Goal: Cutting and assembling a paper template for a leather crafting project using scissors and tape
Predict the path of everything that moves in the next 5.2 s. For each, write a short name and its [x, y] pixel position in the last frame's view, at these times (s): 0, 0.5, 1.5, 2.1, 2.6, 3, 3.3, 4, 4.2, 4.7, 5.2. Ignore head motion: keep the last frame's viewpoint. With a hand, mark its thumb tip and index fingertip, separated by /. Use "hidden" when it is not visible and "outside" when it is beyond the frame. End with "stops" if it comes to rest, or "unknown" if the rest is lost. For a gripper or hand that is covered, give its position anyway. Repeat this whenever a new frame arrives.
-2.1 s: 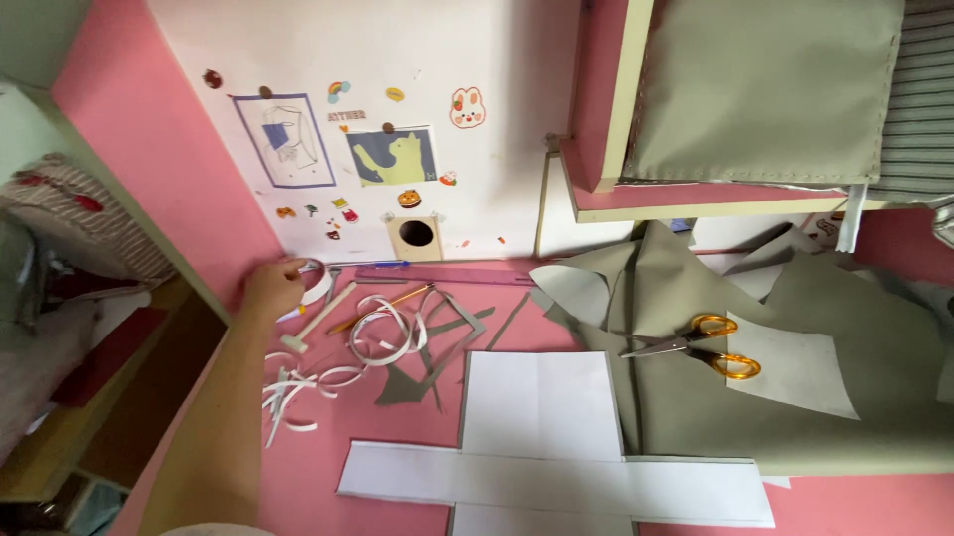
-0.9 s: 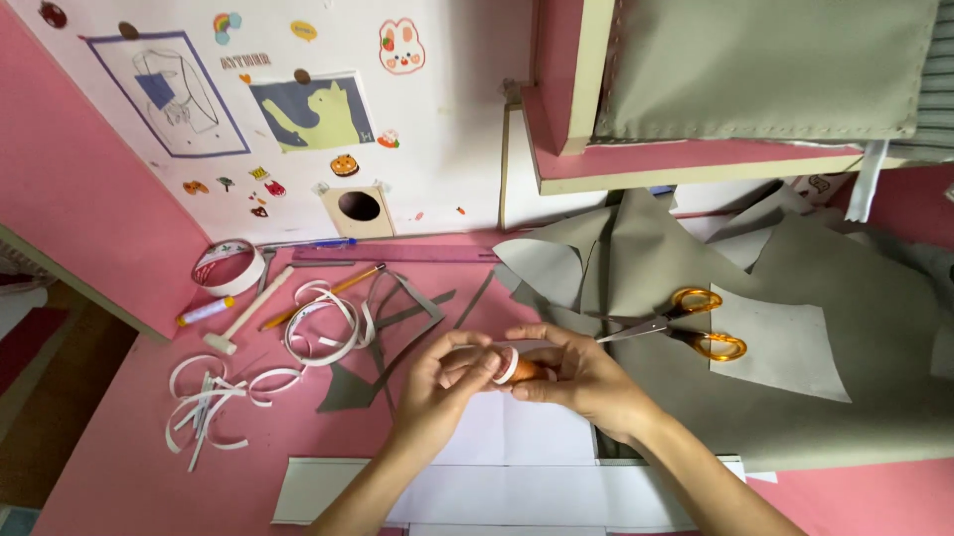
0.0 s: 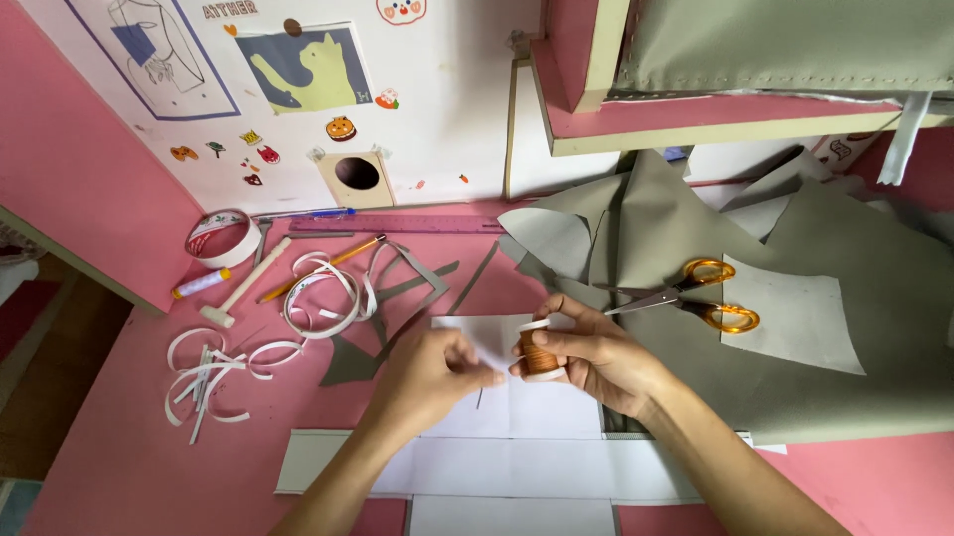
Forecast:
spool of orange thread: [540, 351] [534, 356] [619, 457] [791, 514] [830, 465] [825, 445] [822, 448] [711, 411] [602, 397] [535, 329] [529, 324]
length of orange thread: hidden hidden hidden [660, 472] [694, 440] [666, 419] [644, 402] [589, 360] hidden hidden hidden
left hand: [499, 372]/[482, 361] [524, 362]/[522, 351] [549, 447]/[547, 449] [562, 463]/[563, 472] [589, 446]/[584, 446] [582, 444]/[578, 445] [572, 444]/[574, 444] [463, 342]/[458, 343] [399, 306]/[388, 305] [343, 303]/[330, 286] [485, 346]/[495, 339]
right hand: [535, 334]/[531, 319] [516, 377]/[519, 341] [588, 430]/[589, 404] [740, 489]/[738, 464] [795, 461]/[799, 426] [805, 444]/[802, 403] [783, 446]/[799, 410] [683, 394]/[712, 360] [577, 391]/[576, 366] [518, 350]/[516, 297] [514, 341]/[524, 300]

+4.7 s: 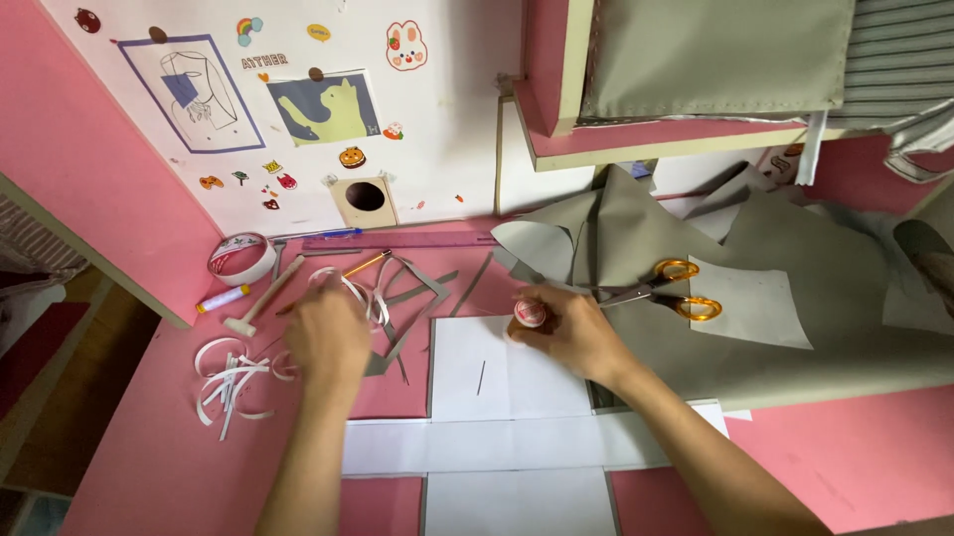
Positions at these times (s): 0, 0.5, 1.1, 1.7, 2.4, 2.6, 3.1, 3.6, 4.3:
spool of orange thread: [529, 316] [524, 314] [512, 328] stops
orange-handled scissors: [659, 292] [659, 292] [659, 292] [651, 297] [591, 396] [576, 381] [586, 380] [642, 302] [638, 296]
length of orange thread: hidden hidden hidden hidden hidden hidden [474, 348] [467, 331] [559, 298]
left hand: [358, 309]/[345, 295] [486, 339]/[495, 333] [474, 360]/[474, 361] [478, 383]/[471, 389] [463, 395]/[456, 396] [462, 394]/[456, 395] [458, 389]/[455, 391] [472, 342]/[477, 338] [466, 324]/[470, 322]
right hand: [516, 338]/[512, 294] [511, 332]/[518, 297] [668, 307]/[651, 281] [681, 313]/[656, 278] [579, 408]/[604, 420] [565, 387]/[589, 407] [582, 388]/[564, 367] [638, 318]/[622, 293] [649, 223]/[636, 240]

